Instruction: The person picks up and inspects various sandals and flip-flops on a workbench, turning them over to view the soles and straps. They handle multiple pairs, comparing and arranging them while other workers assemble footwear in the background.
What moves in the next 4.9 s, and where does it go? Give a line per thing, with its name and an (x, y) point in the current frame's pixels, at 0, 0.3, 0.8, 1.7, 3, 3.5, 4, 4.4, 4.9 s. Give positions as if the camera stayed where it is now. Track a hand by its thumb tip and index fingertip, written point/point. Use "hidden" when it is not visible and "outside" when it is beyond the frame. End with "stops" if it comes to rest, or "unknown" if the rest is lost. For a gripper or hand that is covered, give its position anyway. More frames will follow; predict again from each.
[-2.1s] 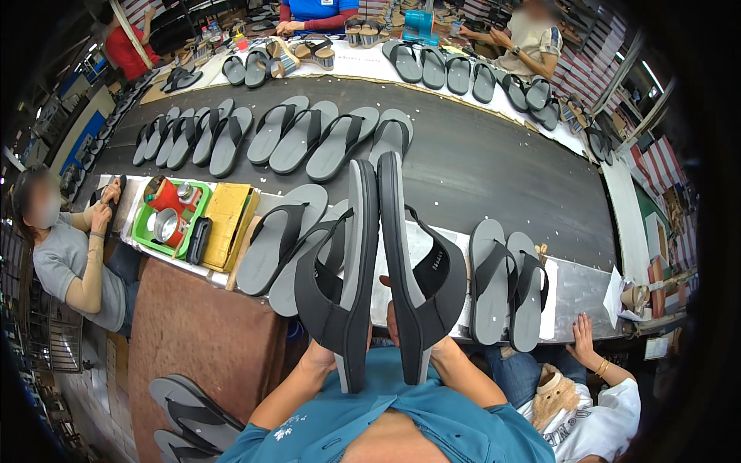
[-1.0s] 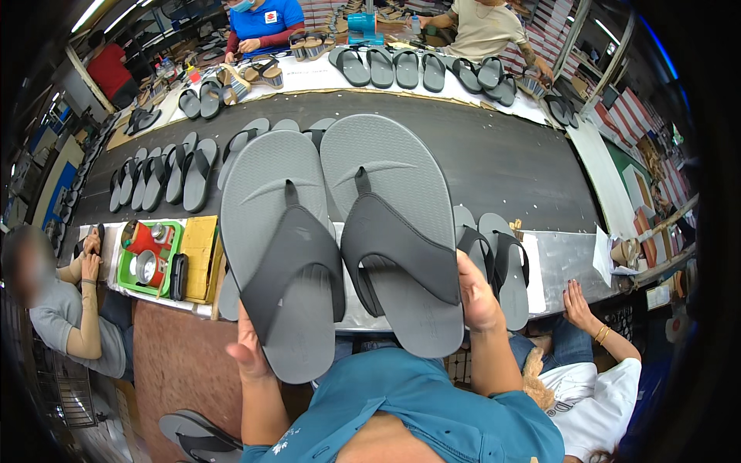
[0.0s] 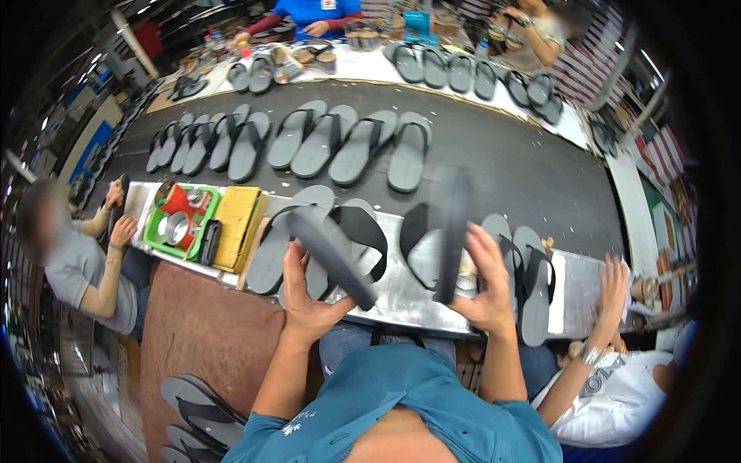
grey flip-flop with black strap: (333, 257) (284, 242) (345, 239) (354, 241) (459, 191) (491, 187) (432, 191) (547, 199) (640, 213)
grey flip-flop with black strap: (446, 237) (516, 231) (438, 235) (427, 236) (539, 233) (521, 217) (456, 223) (562, 234) (647, 247)
left hand: (362, 293)/(323, 245) (276, 268)/(263, 233) (306, 248)/(341, 223) (330, 254)/(365, 240) (385, 311)/(393, 276) (381, 281)/(380, 270) (373, 278)/(370, 268) (379, 279)/(375, 267) (387, 281)/(385, 271)
right hand: (443, 295)/(468, 238) (519, 264)/(518, 229) (479, 237)/(434, 222) (457, 245)/(447, 221) (506, 247)/(484, 231) (511, 221)/(495, 226) (490, 200)/(491, 193) (654, 180)/(657, 187) (430, 287)/(420, 261)

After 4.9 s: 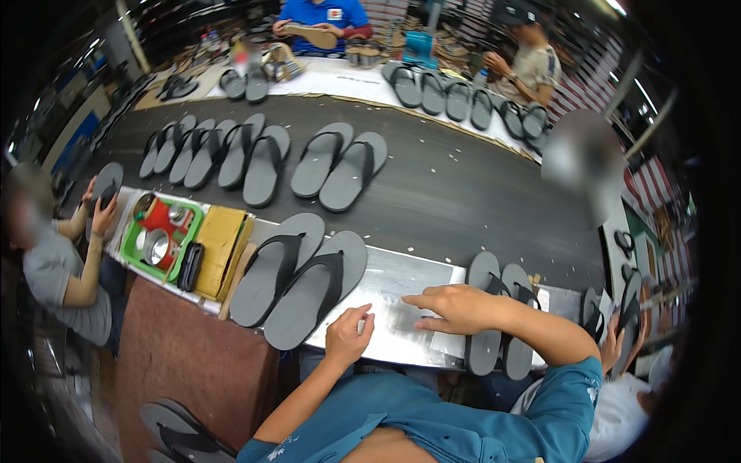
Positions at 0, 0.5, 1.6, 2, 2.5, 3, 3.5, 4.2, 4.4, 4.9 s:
grey flip-flop with black strap and white sticker: (321, 160) (321, 160) (357, 235) (352, 305) (335, 299) (348, 305) (370, 305) (379, 304) (378, 303) (390, 299)
grey flip-flop with black strap and white sticker: (353, 171) (353, 171) (442, 231) (421, 309) (436, 306) (416, 303) (432, 293) stops
left hand: (373, 317)/(371, 307) (377, 319)/(372, 308) (348, 317)/(335, 269) (334, 309)/(362, 301) (302, 315)/(348, 298) (308, 313)/(354, 303) (368, 354)/(360, 292) (309, 311)/(353, 299) (306, 312)/(351, 299) (299, 327)/(346, 294)
right hand: (420, 329)/(409, 301) (380, 310)/(371, 292) (462, 255)/(489, 221) (452, 314)/(441, 295) (472, 320)/(447, 299) (427, 321)/(436, 300) (442, 314)/(425, 285) (417, 337)/(430, 296) (433, 322)/(441, 286) (419, 318)/(439, 290)

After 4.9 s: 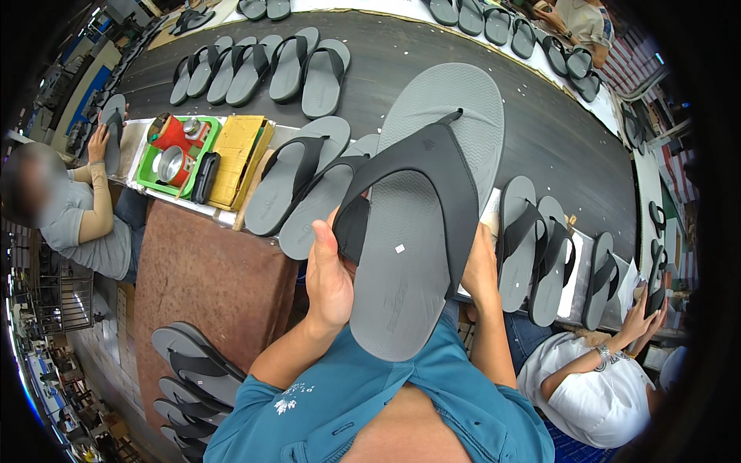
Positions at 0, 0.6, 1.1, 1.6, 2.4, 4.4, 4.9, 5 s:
grey flip-flop with black strap and white sticker: (419, 211) (420, 201) (416, 202) (402, 207) (390, 212) (414, 200) (387, 204) (359, 198)
left hand: (309, 219)/(369, 188) (342, 233)/(372, 196) (326, 225)/(369, 188) (322, 219)/(364, 190) (317, 222)/(358, 193) (314, 199)/(303, 181) (301, 206)/(290, 184) (275, 233)/(299, 198)
right hand: (449, 237)/(473, 209) (400, 340)/(453, 235) (419, 312)/(454, 224) (423, 291)/(445, 220) (480, 225)/(481, 202) (432, 278)/(464, 197) (404, 271)/(436, 195) (369, 286)/(399, 203)

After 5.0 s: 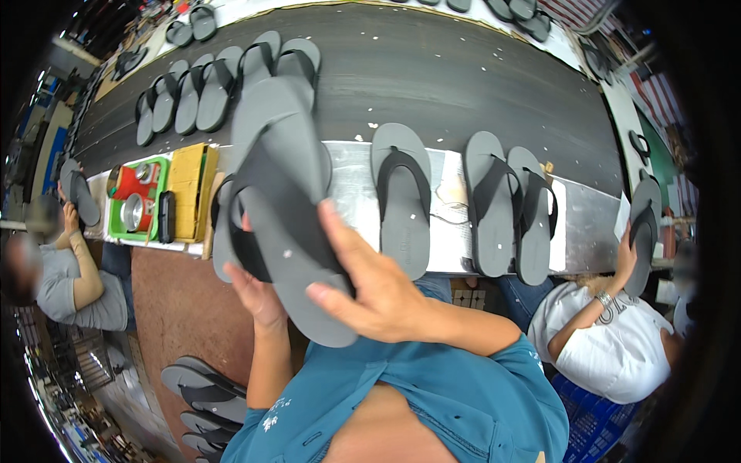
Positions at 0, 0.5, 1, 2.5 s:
grey flip-flop with black strap and white sticker: (287, 211) (174, 278) (163, 311) (196, 252)
left hand: (229, 259)/(249, 217) (169, 317)/(178, 285) (173, 347)/(178, 322) (184, 287)/(198, 260)
right hand: (321, 296)/(330, 205) (354, 229)/(352, 193) (253, 199)/(244, 194) (435, 212)/(452, 190)

